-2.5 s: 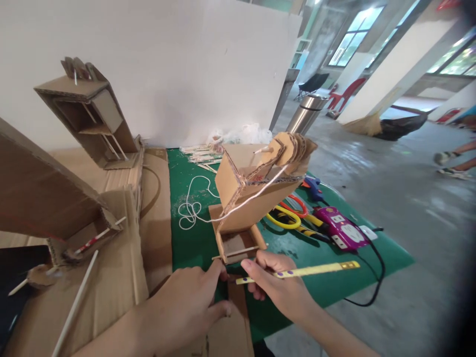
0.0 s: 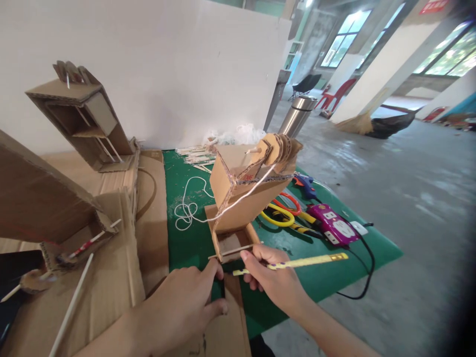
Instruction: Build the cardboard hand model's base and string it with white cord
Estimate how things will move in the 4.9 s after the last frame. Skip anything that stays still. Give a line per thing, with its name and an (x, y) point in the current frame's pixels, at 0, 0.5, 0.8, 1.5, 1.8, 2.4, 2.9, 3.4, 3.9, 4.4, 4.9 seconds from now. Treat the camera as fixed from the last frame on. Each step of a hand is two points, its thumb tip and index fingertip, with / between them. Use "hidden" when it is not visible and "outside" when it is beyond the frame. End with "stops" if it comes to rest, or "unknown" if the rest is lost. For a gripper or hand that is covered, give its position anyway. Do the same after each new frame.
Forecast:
yellow patterned pencil: (290, 264) (293, 265) (291, 269) (290, 274) (289, 273) (284, 265) (292, 266) stops
right hand: (243, 251)/(257, 274) (243, 252)/(257, 275) (241, 254)/(256, 279) (237, 260)/(254, 285) (237, 259)/(253, 284) (237, 259)/(255, 282) (243, 252)/(262, 279) (242, 250)/(256, 274) (245, 249)/(258, 273) stops

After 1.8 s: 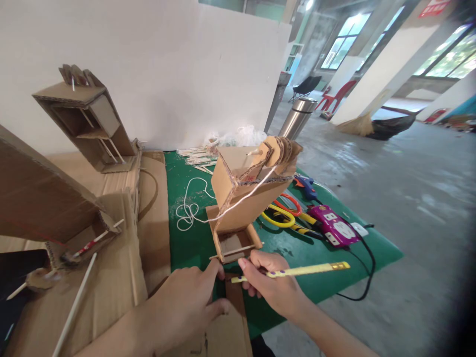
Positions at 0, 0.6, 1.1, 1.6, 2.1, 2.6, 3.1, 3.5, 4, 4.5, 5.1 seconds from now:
yellow patterned pencil: (290, 273) (285, 265) (292, 266) (293, 265) (296, 265) (295, 264) (294, 263) (290, 262) stops
right hand: (238, 259)/(254, 284) (238, 259)/(256, 282) (244, 253)/(262, 278) (243, 250)/(257, 274) (246, 249)/(259, 273) (247, 250)/(261, 274) (246, 250)/(262, 274) (245, 252)/(264, 275) stops

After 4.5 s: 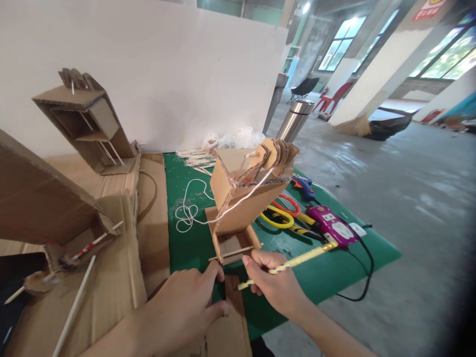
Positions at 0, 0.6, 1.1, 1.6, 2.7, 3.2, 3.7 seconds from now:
yellow patterned pencil: (287, 266) (286, 264) (287, 263) (289, 263) (309, 280) (293, 270) (293, 270)
right hand: (242, 257)/(260, 281) (244, 256)/(262, 278) (246, 255)/(263, 279) (245, 251)/(258, 275) (241, 260)/(248, 286) (236, 257)/(254, 282) (237, 258)/(254, 284)

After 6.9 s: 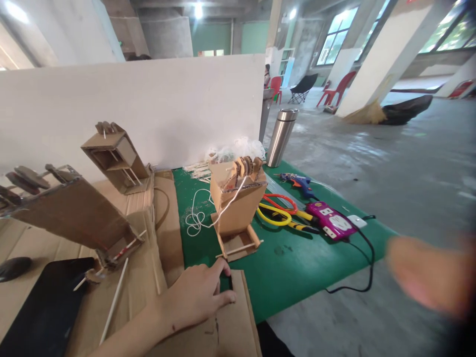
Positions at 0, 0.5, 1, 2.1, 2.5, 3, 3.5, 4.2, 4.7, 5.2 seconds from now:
yellow patterned pencil: hidden (287, 241) (285, 258) stops
notched flat cardboard sheet: (214, 332) (211, 323) (203, 336) (234, 347) (237, 345) (162, 334) (157, 311) (165, 307) (173, 302) (170, 284)
cardboard finger segment with red cord: (76, 215) (76, 215) (76, 215) (78, 215) (79, 216) (78, 217) (77, 214) (116, 204) stops
left hand: (234, 295)/(231, 280) (224, 282)/(219, 276) (137, 257)/(130, 253) (92, 269)/(98, 264) (99, 267)/(85, 268) (94, 266)/(95, 260) (107, 260)/(105, 260) (107, 250)/(122, 245) (98, 264)/(105, 265) (226, 271)/(222, 287)

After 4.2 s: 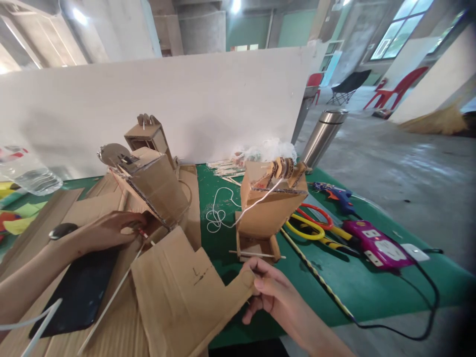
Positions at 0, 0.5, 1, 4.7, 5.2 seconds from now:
notched flat cardboard sheet: (186, 293) (194, 289) (192, 272) (186, 272) (186, 272)
left hand: (137, 229)/(148, 227) (132, 240)/(136, 242) (248, 273)/(242, 288) (245, 279)/(239, 294) (245, 281)/(238, 295)
right hand: (253, 279)/(249, 281) (264, 279)/(256, 282) (278, 283)/(263, 281) unknown

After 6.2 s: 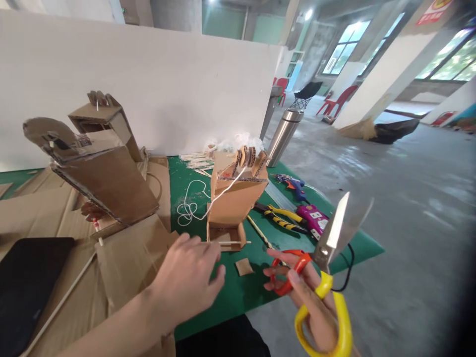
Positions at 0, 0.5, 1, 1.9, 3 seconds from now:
notched flat cardboard sheet: (138, 263) (138, 263) (138, 263) (138, 263) (228, 266)
red and yellow handled scissors: (321, 260) (320, 270) (316, 284) (306, 327) (306, 278)
small cardboard square: (244, 267) (246, 270) (263, 334) (254, 348) (270, 282)
left hand: (219, 263)/(215, 264) (241, 279)/(236, 267) (233, 342)/(251, 330) (135, 318)/(155, 302) (201, 272)/(216, 271)

